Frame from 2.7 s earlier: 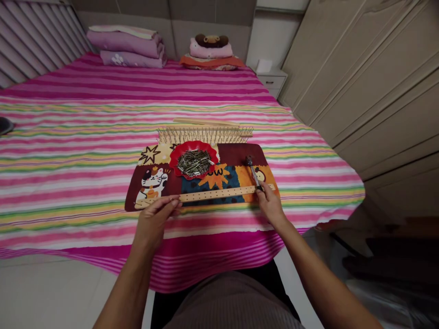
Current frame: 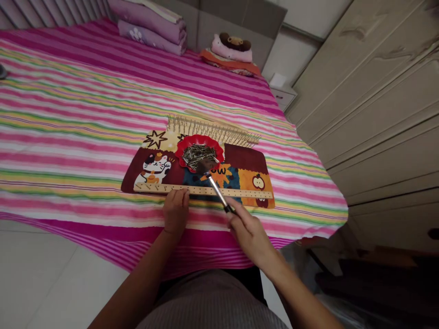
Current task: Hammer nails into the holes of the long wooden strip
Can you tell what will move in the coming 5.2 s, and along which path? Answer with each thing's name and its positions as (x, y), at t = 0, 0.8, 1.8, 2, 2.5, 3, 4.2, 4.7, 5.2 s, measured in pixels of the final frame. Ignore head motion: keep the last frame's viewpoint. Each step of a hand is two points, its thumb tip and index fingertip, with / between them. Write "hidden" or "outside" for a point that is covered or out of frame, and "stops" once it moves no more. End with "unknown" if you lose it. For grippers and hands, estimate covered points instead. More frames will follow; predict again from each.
claw hammer with black grip: (217, 190) (258, 185) (258, 185) (258, 185) (258, 184) (258, 184) (259, 184) (277, 189) (286, 184)
metal nail: hidden hidden hidden hidden (188, 157) (187, 158) (187, 194) (168, 202) (163, 199)
left hand: (187, 193)/(189, 194) (195, 166)/(197, 167) (197, 172)/(196, 173) (197, 167)/(194, 167) (193, 160)/(186, 159) (187, 160)/(185, 157) (190, 195)/(185, 195) (171, 203)/(167, 205) (163, 198)/(159, 201)
right hand: (230, 214)/(223, 199) (260, 195)/(257, 186) (259, 195)/(257, 186) (259, 194)/(257, 186) (259, 195)/(257, 186) (259, 195)/(257, 186) (260, 194)/(257, 186) (276, 197)/(274, 192) (283, 191)/(280, 186)

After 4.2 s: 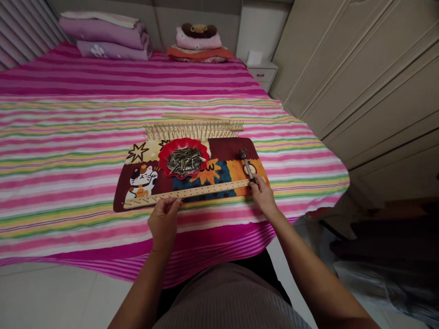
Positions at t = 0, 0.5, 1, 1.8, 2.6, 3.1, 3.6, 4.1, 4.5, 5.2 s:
claw hammer with black grip: (250, 172) (268, 173) (276, 165) (253, 177) (254, 179) (223, 187) (179, 210) (182, 201) (241, 172) (239, 171)
long wooden strip with holes: (195, 192) (192, 192) (189, 191) (182, 193) stops
metal nail: (177, 199) (159, 212) (155, 210) (155, 205) (159, 196) (160, 197) (161, 198) (162, 196) hidden hidden
left hand: (179, 200)/(175, 201) (162, 212)/(159, 215) (154, 209)/(151, 213) (155, 206)/(153, 207) (160, 197)/(160, 198) (162, 197)/(164, 200) (162, 198)/(166, 203) (163, 198)/(167, 202) (161, 199)/(160, 197) (186, 162)/(186, 163)
right hand: (251, 182)/(249, 174) (268, 181)/(266, 176) (274, 173)/(271, 169) (254, 185)/(251, 182) (254, 185)/(251, 182) (222, 204)/(216, 193) (191, 221)/(178, 207) (196, 217)/(184, 199) (243, 182)/(242, 173) (242, 183)/(239, 173)

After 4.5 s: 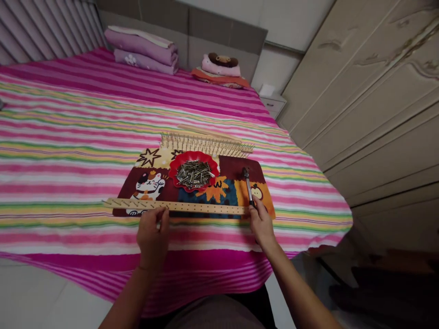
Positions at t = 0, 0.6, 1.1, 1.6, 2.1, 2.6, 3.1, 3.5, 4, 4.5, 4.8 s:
claw hammer with black grip: (250, 194) (247, 193) (247, 193) (247, 194) (247, 195) (246, 196) (225, 208) (197, 225) (199, 221) (249, 195) (250, 195)
metal nail: hidden hidden (194, 167) (160, 207) (170, 208) (172, 205) (174, 206) (175, 207) (174, 207) hidden hidden
left hand: (168, 209)/(166, 207) (196, 174)/(195, 174) (194, 168)/(194, 170) (161, 206)/(155, 206) (171, 209)/(169, 208) (172, 208)/(172, 207) (174, 208)/(174, 208) (174, 210)/(175, 210) (174, 210)/(175, 210) (172, 212)/(171, 209) (187, 192)/(187, 190)
right hand: (251, 205)/(249, 195) (250, 205)/(247, 195) (250, 205)/(246, 194) (249, 207)/(247, 195) (249, 206)/(246, 195) (249, 207)/(246, 196) (233, 225)/(226, 211) (208, 241)/(196, 226) (212, 238)/(201, 220) (251, 204)/(249, 195) (252, 203)/(249, 194)

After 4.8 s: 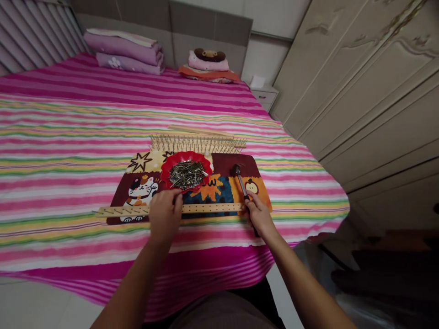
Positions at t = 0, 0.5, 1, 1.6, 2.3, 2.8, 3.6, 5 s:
claw hammer with black grip: (244, 191) (243, 190) (240, 189) (242, 190) (241, 190) (241, 191) (228, 203) (192, 231)
metal nail: hidden hidden (189, 175) (175, 181) (168, 215) (171, 212) stops
left hand: (179, 195)/(180, 193) (187, 179)/(186, 180) (190, 175)/(188, 176) (174, 184)/(174, 179) (170, 217)/(165, 214) (172, 213)/(170, 214) (174, 212)/(175, 213) (175, 213)/(178, 215)
right hand: (246, 199)/(243, 191) (246, 200)/(242, 191) (245, 201)/(241, 191) (245, 202)/(241, 192) (245, 202)/(241, 192) (245, 202)/(241, 192) (234, 218)/(228, 205) (207, 246)/(195, 226)

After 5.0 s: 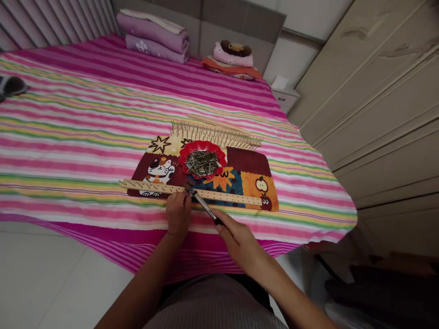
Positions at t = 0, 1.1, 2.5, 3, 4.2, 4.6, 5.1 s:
claw hammer with black grip: (208, 209) (248, 192) (249, 192) (248, 192) (221, 205) (233, 201) (279, 213)
left hand: (188, 193)/(191, 197) (209, 165)/(206, 167) (192, 192)/(189, 192) (193, 193)/(189, 193) (195, 195)/(196, 195) (195, 194)/(196, 195) (202, 201)/(203, 198)
right hand: (220, 225)/(210, 206) (250, 204)/(249, 191) (250, 205)/(250, 192) (250, 204)/(250, 192) (228, 230)/(221, 203) (240, 225)/(235, 202) (270, 217)/(273, 208)

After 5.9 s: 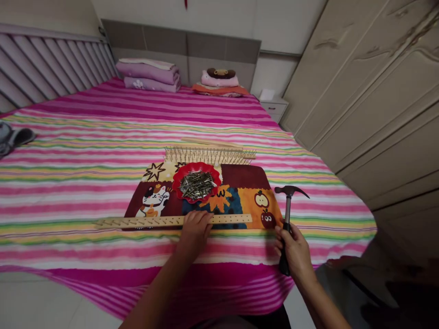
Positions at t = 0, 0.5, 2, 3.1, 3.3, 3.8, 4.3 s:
claw hammer with black grip: (287, 224) (283, 219) (282, 219) (272, 233) (268, 233) (222, 238) (203, 240)
metal nail: hidden hidden hidden (176, 220) (181, 220) (183, 220) (184, 219)
left hand: (210, 222)/(214, 215) (191, 169)/(193, 168) (192, 179)/(190, 179) (177, 223)/(175, 222) (181, 222)/(179, 222) (183, 222)/(183, 222) (183, 224)/(184, 223)
right hand: (275, 224)/(279, 221) (272, 218)/(278, 220) (272, 218)/(277, 218) (266, 239)/(264, 231) (263, 241)/(261, 233) (233, 260)/(224, 236) (214, 261)/(203, 234)

